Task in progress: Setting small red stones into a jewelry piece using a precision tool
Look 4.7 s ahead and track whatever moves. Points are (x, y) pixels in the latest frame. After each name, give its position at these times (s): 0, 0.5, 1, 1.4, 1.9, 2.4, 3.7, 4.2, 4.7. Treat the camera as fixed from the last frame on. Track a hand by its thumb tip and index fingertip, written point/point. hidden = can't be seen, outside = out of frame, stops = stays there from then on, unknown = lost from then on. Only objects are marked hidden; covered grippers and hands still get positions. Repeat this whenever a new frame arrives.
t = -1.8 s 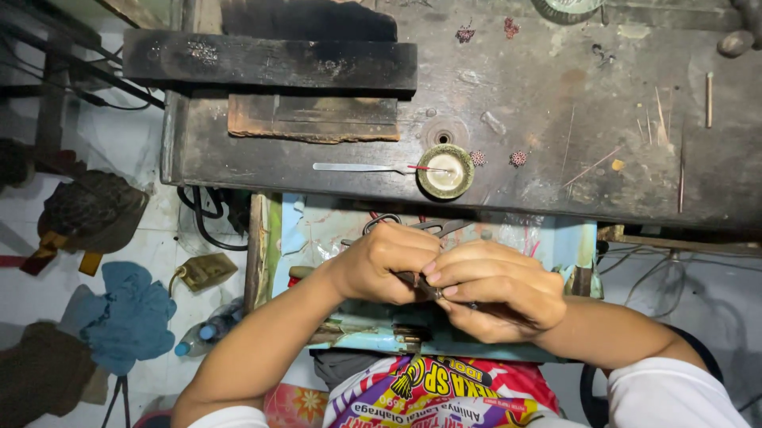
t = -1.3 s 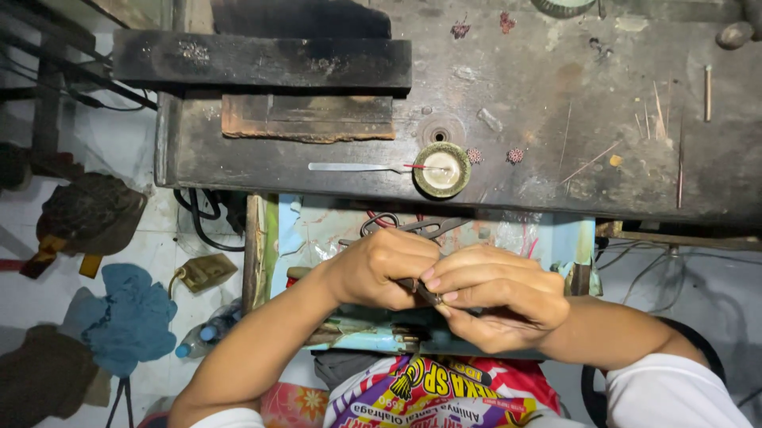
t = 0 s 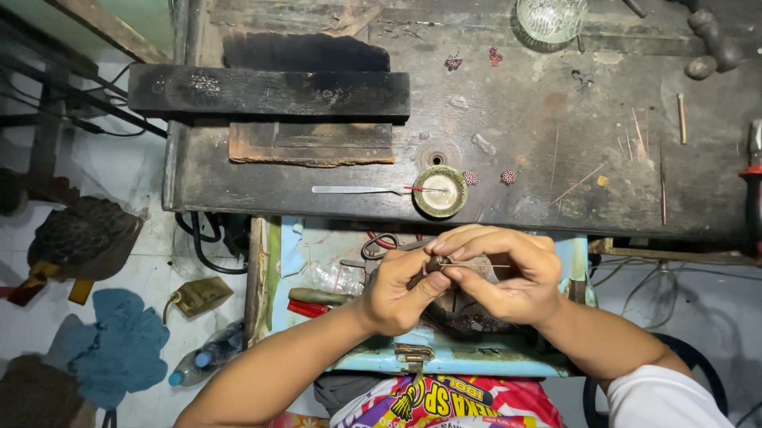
small pliers with pink and black handles: (420, 272) (424, 275) (438, 249) (367, 200) (343, 198) stops
small beaded copper-red ornament: (470, 178) (470, 178) (470, 178) (470, 178) (470, 178) (470, 178) hidden hidden (441, 226)
short thin copper wire: (442, 262) (441, 268) (466, 234) (487, 198) (448, 227) hidden (429, 230) (429, 228) (422, 236)
left hand: (443, 266)/(448, 283) (443, 274)/(452, 283) (437, 255)/(446, 249) (371, 217)/(380, 198) (429, 242)/(442, 231) (394, 204)/(403, 206) (415, 230)/(418, 230) (415, 227)/(418, 228) (409, 231)/(414, 231)
right hand: (443, 266)/(453, 261) (443, 274)/(450, 273) (468, 244)/(478, 243) (487, 199)/(494, 202) (455, 228)/(449, 216) (482, 193)/(479, 156) (440, 232)/(446, 228) (438, 230)/(446, 226) (441, 241)/(453, 210)

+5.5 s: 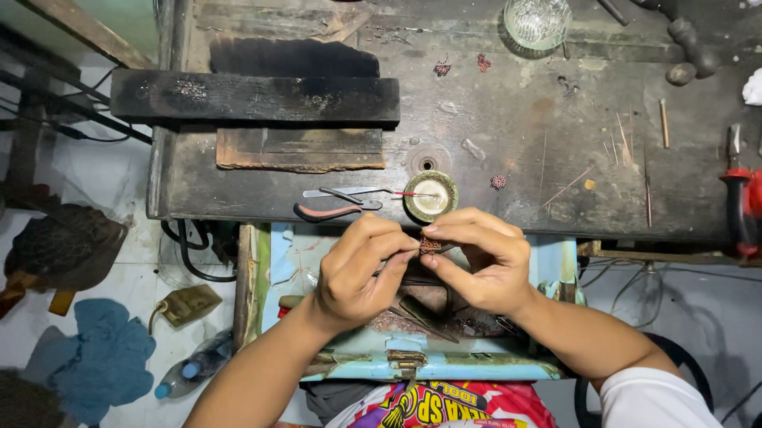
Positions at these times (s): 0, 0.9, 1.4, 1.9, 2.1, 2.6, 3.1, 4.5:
short thin copper wire: (419, 247) hidden hidden hidden (422, 251) (430, 265) stops
right hand: (424, 255)/(428, 236) (423, 257)/(427, 238) (424, 257)/(428, 238) (424, 258)/(428, 238) (426, 258)/(429, 242) (441, 268)/(432, 241) (438, 266)/(431, 250) (430, 257)/(431, 251)

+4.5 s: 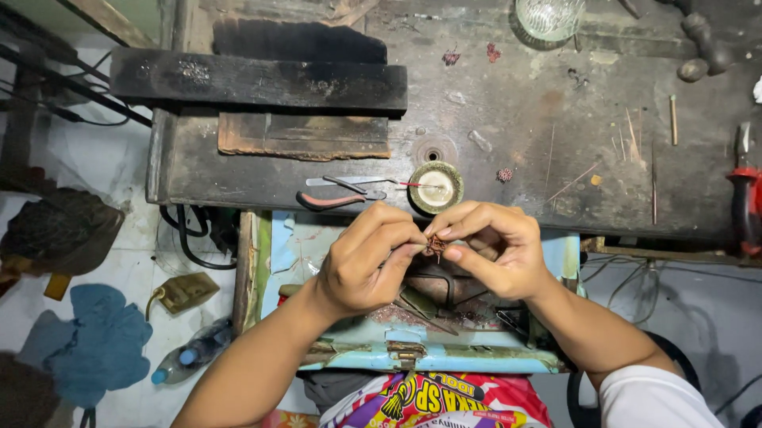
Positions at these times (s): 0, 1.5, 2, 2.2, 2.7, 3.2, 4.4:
small pliers with pink and black handles: (338, 196) (359, 184) (432, 230) (442, 231) (433, 232) (438, 237) (441, 233)
small beaded copper-red ornament: (436, 244) (497, 205) (481, 223) (473, 225) (464, 231) stops
short thin copper wire: (438, 256) (494, 218) (478, 234) (470, 236) (460, 239) stops
left hand: (419, 239)/(424, 241) (357, 198)/(354, 185) (424, 238)/(440, 202) (430, 247)/(436, 207) (431, 249)/(435, 211) (432, 255)/(439, 216) (438, 247)/(450, 216)
right hand: (436, 248)/(437, 242) (501, 217)/(510, 208) (483, 234)/(493, 226) (482, 237)/(494, 231) (473, 238)/(481, 234) (475, 245)/(485, 240) (471, 242)/(475, 239)

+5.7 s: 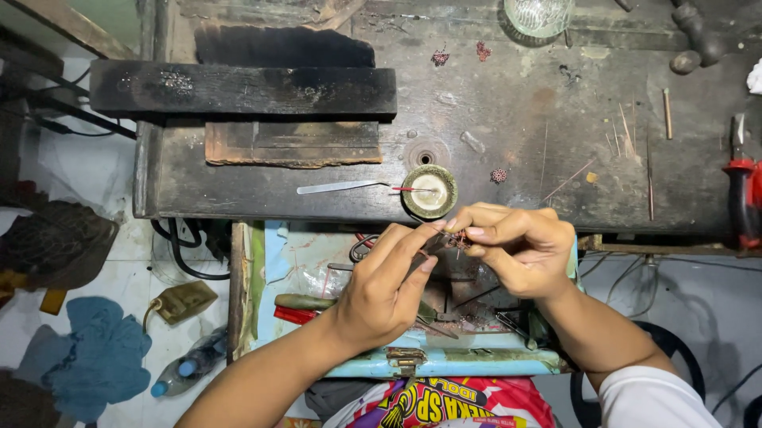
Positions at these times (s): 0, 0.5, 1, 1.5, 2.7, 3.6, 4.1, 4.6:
small pliers with pink and black handles: (432, 244) (426, 243) (425, 244) (426, 246) (426, 248) (400, 248) (413, 258) (424, 274)
small beaded copper-red ornament: (457, 239) (453, 236) (451, 235) (451, 240) (449, 235) (480, 164) stops
short thin copper wire: (457, 250) (451, 248) (451, 248) (452, 252) (449, 247) (425, 223) (434, 248) (439, 270)
left hand: (433, 255)/(445, 225) (426, 257)/(435, 231) (430, 254)/(439, 238) (431, 256)/(441, 232) (430, 260)/(435, 244) (427, 245)/(415, 249) (429, 248)/(421, 262) (424, 257)/(432, 268)
right hand: (465, 246)/(467, 241) (463, 242)/(465, 238) (459, 240)/(461, 236) (461, 246)/(465, 241) (450, 267)/(457, 232) (477, 173)/(485, 157) (424, 270)/(437, 235) (446, 272)/(451, 273)

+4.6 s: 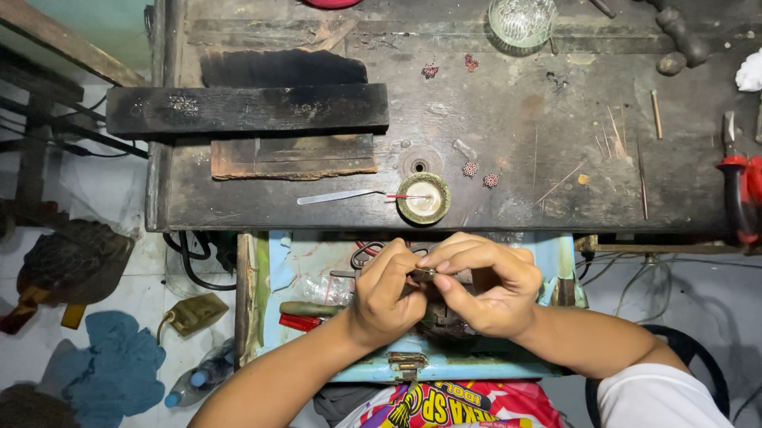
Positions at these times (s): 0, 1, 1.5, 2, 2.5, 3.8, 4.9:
small pliers with pink and black handles: (416, 277) (406, 299) (403, 288) (403, 294) (404, 293) (377, 266) (338, 279)
dark metal shears with loop handles: (364, 256) (364, 256) (364, 256) (364, 256) (364, 256) (364, 256) (461, 270)
short thin copper wire: (427, 272) (434, 296) (430, 278) (427, 282) (427, 285) (482, 204) (532, 158)
left hand: (415, 261)/(422, 271) (432, 298)/(420, 296) (439, 293)/(419, 287) (439, 299)/(420, 297) (438, 301)/(421, 302) (362, 282)/(365, 266) (438, 304)/(425, 288)
right hand: (432, 273)/(437, 274) (434, 307)/(450, 282) (430, 290)/(451, 277) (427, 297)/(448, 284) (427, 298)/(448, 284) (475, 213)/(497, 204) (520, 170)/(539, 148)

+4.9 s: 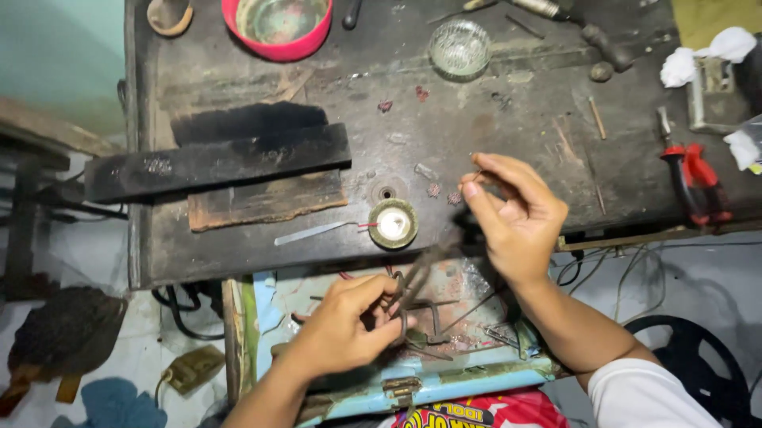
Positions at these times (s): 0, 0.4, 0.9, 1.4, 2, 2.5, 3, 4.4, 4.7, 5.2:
dark metal shears with loop handles: (411, 285) (424, 259) (423, 260) (423, 263) (421, 264) (430, 268) (414, 276) (386, 281) (385, 280) (377, 286)
short thin copper wire: (476, 174) (467, 192) (467, 193) (470, 201) (469, 202) (469, 202) hidden hidden (398, 261) (388, 261)
left hand: (413, 321)/(399, 308) (406, 306)/(406, 303) (406, 301)/(408, 299) (408, 302)/(411, 297) (407, 305)/(405, 304) (425, 311)/(424, 310) (393, 312)/(391, 314) (374, 312)/(363, 290) (381, 289)/(386, 276) (366, 281)/(366, 271)
right hand: (468, 185)/(480, 164) (471, 199)/(477, 181) (467, 208)/(476, 183) (465, 213)/(479, 190) (463, 214)/(478, 192) (472, 204)/(490, 196) (534, 138)/(532, 119) (402, 252)/(426, 226) (404, 262)/(435, 233) (393, 268)/(419, 256)

